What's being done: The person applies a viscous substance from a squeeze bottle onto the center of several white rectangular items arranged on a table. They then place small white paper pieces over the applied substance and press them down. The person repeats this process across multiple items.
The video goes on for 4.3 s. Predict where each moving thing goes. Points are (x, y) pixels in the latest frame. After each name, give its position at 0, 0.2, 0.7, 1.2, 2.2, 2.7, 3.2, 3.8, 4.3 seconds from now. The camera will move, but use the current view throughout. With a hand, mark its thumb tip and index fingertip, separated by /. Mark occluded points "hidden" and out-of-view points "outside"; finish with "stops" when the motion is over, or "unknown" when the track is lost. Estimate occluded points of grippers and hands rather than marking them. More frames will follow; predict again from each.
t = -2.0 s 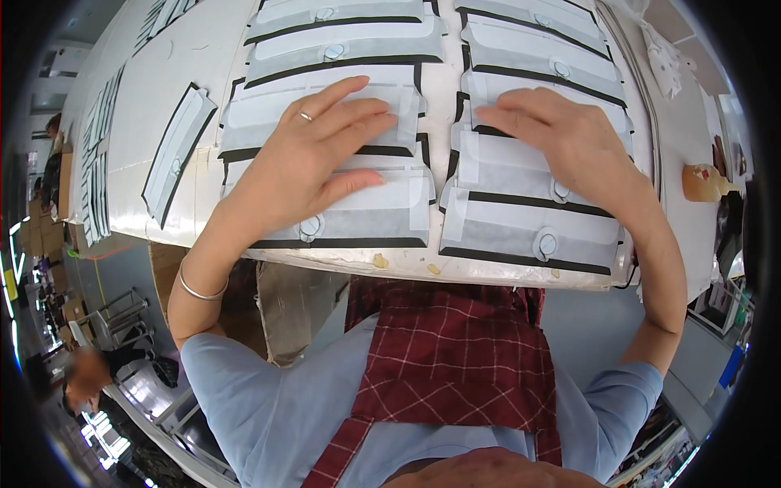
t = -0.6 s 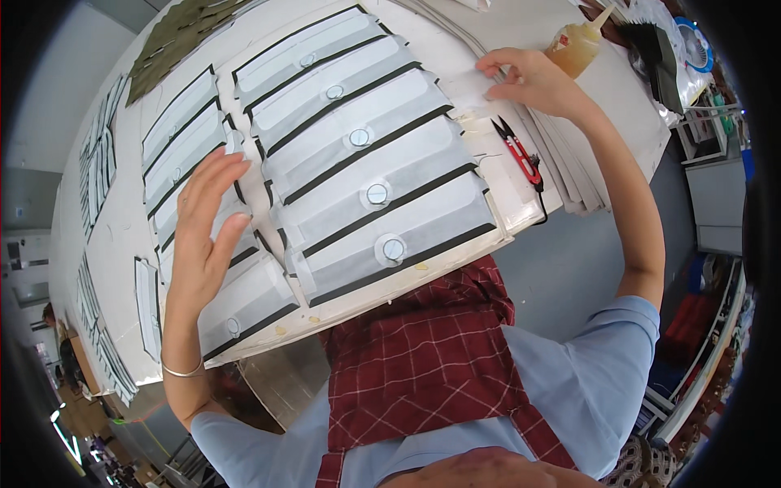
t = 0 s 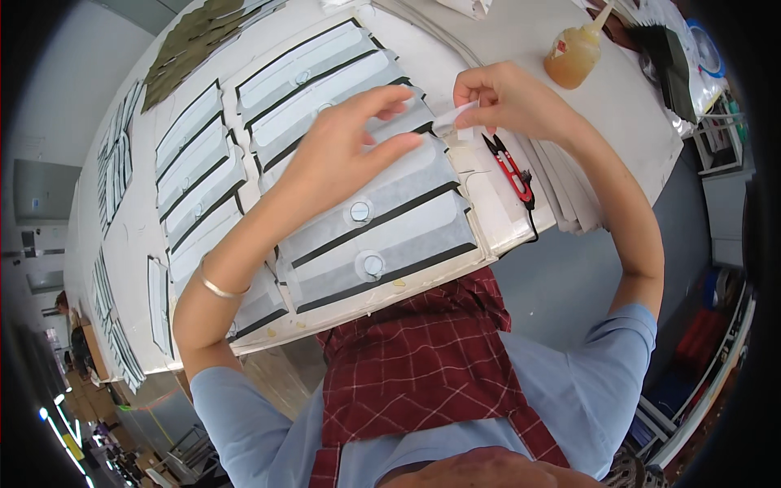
small white paper strip: (461, 116) (433, 115) (317, 132) (285, 132) hidden hidden hidden hidden hidden
small white paper strip: hidden hidden hidden hidden hidden (234, 151) (256, 159) stops
small white paper strip: hidden hidden hidden hidden hidden hidden (199, 201) (229, 212) (228, 214)
left hand: (409, 140)/(406, 105) (425, 126)/(416, 133) (189, 178)/(196, 179) (265, 192)/(264, 185) (285, 192)/(282, 187) (243, 168)/(247, 173) (222, 190)/(226, 185) (256, 200)/(252, 204) (256, 202)/(252, 207)
right hand: (462, 124)/(472, 114) (428, 125)/(436, 110) (309, 135)/(323, 124) (288, 138)/(300, 126) (319, 118)/(293, 125) (233, 157)/(246, 155) (262, 154)/(271, 137) (267, 147)/(274, 132) (286, 136)/(272, 140)

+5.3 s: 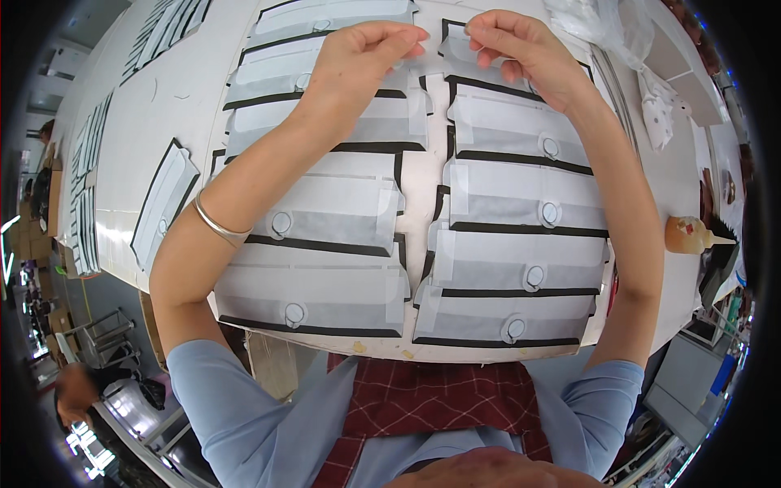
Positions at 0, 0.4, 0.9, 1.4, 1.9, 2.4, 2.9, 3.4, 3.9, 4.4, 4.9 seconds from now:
small white paper strip: (430, 92) (441, 64) (466, 66) (450, 49) (451, 50) (457, 49) (463, 45) stops
left hand: (420, 34)/(425, 38) (427, 71)/(414, 60) (444, 47)/(428, 42) (426, 84)/(425, 59) (447, 115)/(447, 73) (454, 113)/(445, 75) (400, 111)/(414, 58) (273, 174)/(258, 125) (228, 213)/(210, 172) (242, 211)/(225, 169) (288, 222)/(279, 168)
right hand: (469, 33)/(466, 38) (464, 45)/(460, 41) (468, 55)/(477, 63) (452, 48)/(462, 52) (455, 48)/(460, 46) (490, 54)/(467, 44) (605, 3)/(601, 1) (592, 2)/(593, 2) (592, 2)/(594, 2) outside (648, 127)/(645, 120)

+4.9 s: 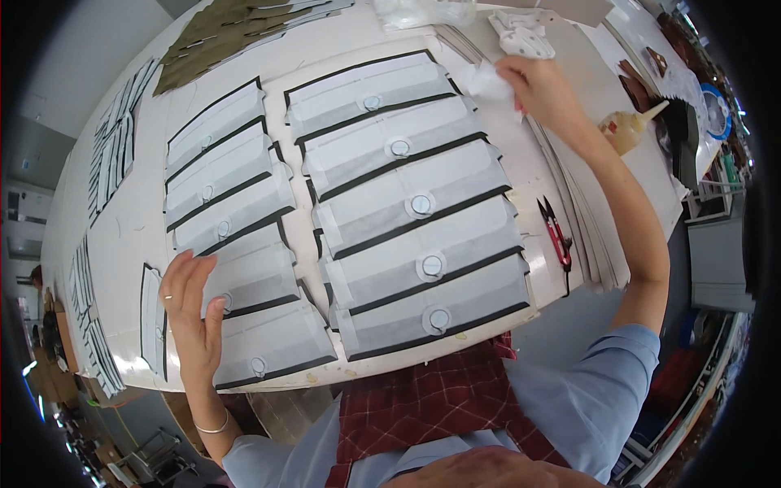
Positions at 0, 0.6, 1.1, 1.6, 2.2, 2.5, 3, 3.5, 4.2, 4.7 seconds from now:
bunch of white paper strips: (488, 83) (511, 133) (499, 127) (492, 123) (524, 122) (500, 105) (387, 155) (193, 252) (277, 202) (288, 200)
small white paper strip: hidden hidden hidden hidden hidden hidden (521, 198) (515, 136) (278, 140) (281, 139)
left hand: (225, 296)/(210, 262) (403, 195)/(406, 160) (498, 126)/(494, 109) (479, 124)/(479, 111) (534, 121)/(519, 113) (511, 107)/(503, 106) (410, 155)/(397, 158) (190, 254)/(196, 241) (265, 213)/(266, 203) (281, 212)/(277, 201)
right hand: (500, 70)/(497, 66) (543, 120)/(538, 114) (502, 126)/(514, 108) (509, 116)/(515, 112) (535, 109)/(525, 103) (526, 96)/(514, 85) (531, 207)/(532, 198) (521, 142)/(520, 138) (269, 149)/(268, 130) (273, 145)/(274, 128)

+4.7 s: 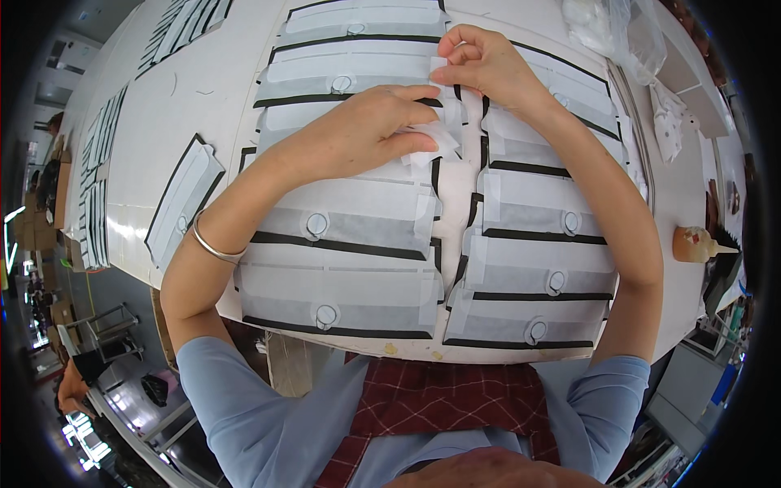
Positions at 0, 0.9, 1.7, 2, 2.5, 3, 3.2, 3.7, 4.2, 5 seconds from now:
bunch of white paper strips: (428, 139) (429, 137) (398, 72) (402, 67) (441, 75) (443, 75) (442, 77) (438, 79) (438, 83) (437, 64)
small white paper strip: (438, 73) (441, 74) (443, 84) (444, 88) hidden hidden hidden hidden hidden hidden
small white paper strip: hidden hidden (465, 48) (466, 8) (446, 28) (445, 29) (444, 26) (443, 25) (443, 26) (451, 22)
left hand: (431, 150)/(421, 135) (426, 145)/(420, 132) (405, 70)/(399, 82) (409, 65)/(405, 57) (447, 79)/(434, 76) (454, 80)/(442, 74) (449, 84)/(440, 75) (446, 85)/(430, 76) (445, 90)/(433, 83) (445, 70)/(425, 65)
right hand: (436, 76)/(442, 59) (479, 83)/(455, 75) (468, 48)/(465, 48) outside/(472, 1) (448, 16)/(448, 17) (447, 18)/(445, 16) (449, 16)/(448, 11) (487, 45)/(455, 34) (482, 55)/(444, 35) (468, 21)/(451, 7)

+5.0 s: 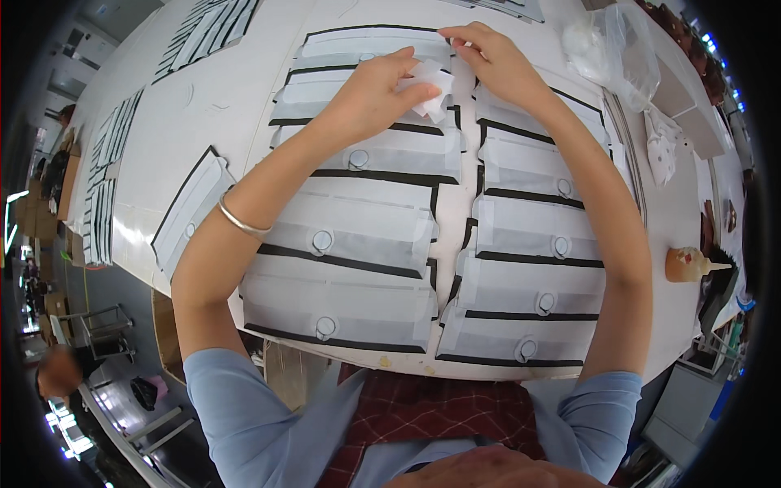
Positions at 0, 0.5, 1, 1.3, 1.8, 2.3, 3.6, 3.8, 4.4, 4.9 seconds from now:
bunch of white paper strips: (430, 90) (358, 220) (316, 328) (327, 352) (336, 357) (346, 362) (486, 376) (488, 377) (489, 389) (494, 331)
small white paper strip: hidden hidden (252, 347) (258, 282) (245, 259) (559, 274) (531, 326) (524, 317) (531, 329) (543, 336)
left hand: (436, 96)/(419, 92) (355, 220)/(351, 204) (310, 335)/(307, 322) (326, 354)/(321, 347) (341, 348)/(335, 343) (340, 361)/(338, 355) (470, 368)/(469, 365) (470, 369)/(469, 367) (473, 384)/(469, 380) (504, 330)/(499, 315)
right hand: (458, 50)/(444, 38) (343, 207)/(351, 194) (293, 310)/(299, 307) (284, 264)/(294, 257) (267, 215)/(288, 207) (590, 231)/(597, 226) (528, 300)/(529, 291) (557, 284)/(556, 271) (530, 334)/(537, 330) (547, 261)/(555, 256)

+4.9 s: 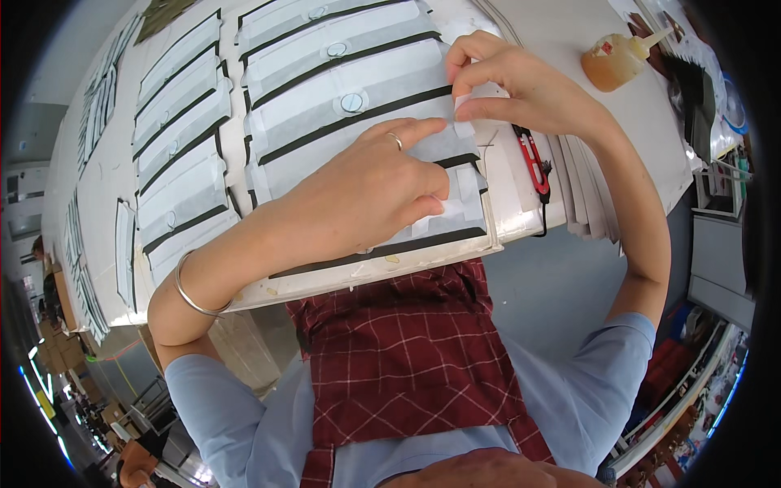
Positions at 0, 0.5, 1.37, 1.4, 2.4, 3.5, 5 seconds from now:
bunch of white paper strips: (427, 222) (429, 234) (438, 241) (438, 240) (453, 146) (416, 114) (442, 143)
small white paper strip: (464, 116) (470, 128) (467, 125) (466, 124) hidden (470, 140) (470, 140)
small white paper strip: hidden hidden hidden hidden hidden (472, 79) (454, 74)
left hand: (438, 214)/(427, 200) (438, 227)/(427, 217) (451, 231)/(430, 218) (451, 231)/(429, 218) (460, 141)/(446, 135) (428, 112)/(415, 117) (450, 134)/(433, 131)
right hand: (461, 112)/(470, 102) (472, 131)/(481, 119) (489, 109)/(476, 94) (494, 112)/(479, 97) (468, 123)/(472, 123) (474, 72)/(475, 75) (445, 27)/(455, 24)

